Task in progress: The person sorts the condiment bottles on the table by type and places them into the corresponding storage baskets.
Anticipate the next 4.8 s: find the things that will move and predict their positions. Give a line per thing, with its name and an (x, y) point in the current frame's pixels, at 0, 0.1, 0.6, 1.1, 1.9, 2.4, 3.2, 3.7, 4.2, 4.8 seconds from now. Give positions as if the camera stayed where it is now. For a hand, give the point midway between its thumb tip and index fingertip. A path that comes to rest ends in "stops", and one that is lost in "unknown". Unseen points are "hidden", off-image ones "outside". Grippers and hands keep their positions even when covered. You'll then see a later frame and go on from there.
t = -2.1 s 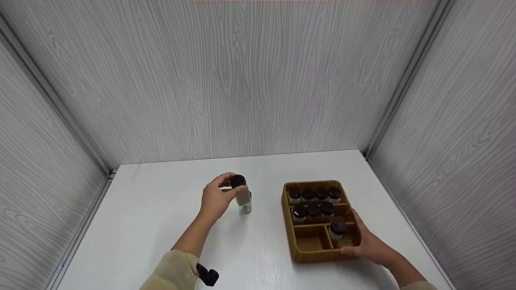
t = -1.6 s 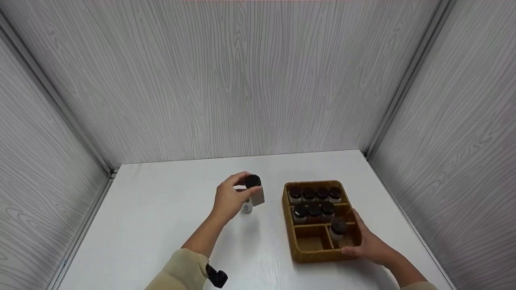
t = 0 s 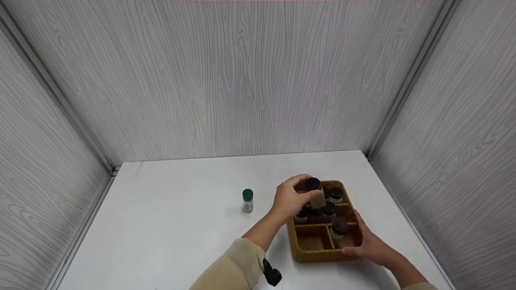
black-lidded spice jar: (315, 193) (318, 193) (329, 197) (339, 203) (344, 205) (343, 208) stops
left hand: (314, 180) (316, 181) (326, 185) (337, 192) (345, 197) (344, 200) (340, 204) (338, 205) (339, 204) (338, 195)

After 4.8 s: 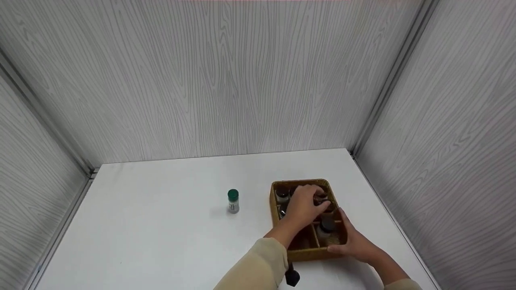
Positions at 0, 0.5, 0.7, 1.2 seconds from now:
left hand: (323, 193) (296, 190) (284, 194) (259, 196)

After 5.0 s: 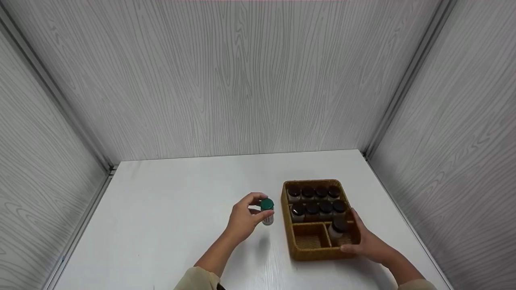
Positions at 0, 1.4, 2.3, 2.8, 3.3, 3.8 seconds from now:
small green-capped spice bottle: (267, 212) (304, 225) (302, 231) stops
left hand: (268, 200) (305, 216) (302, 222) (302, 224) (302, 225) (298, 224)

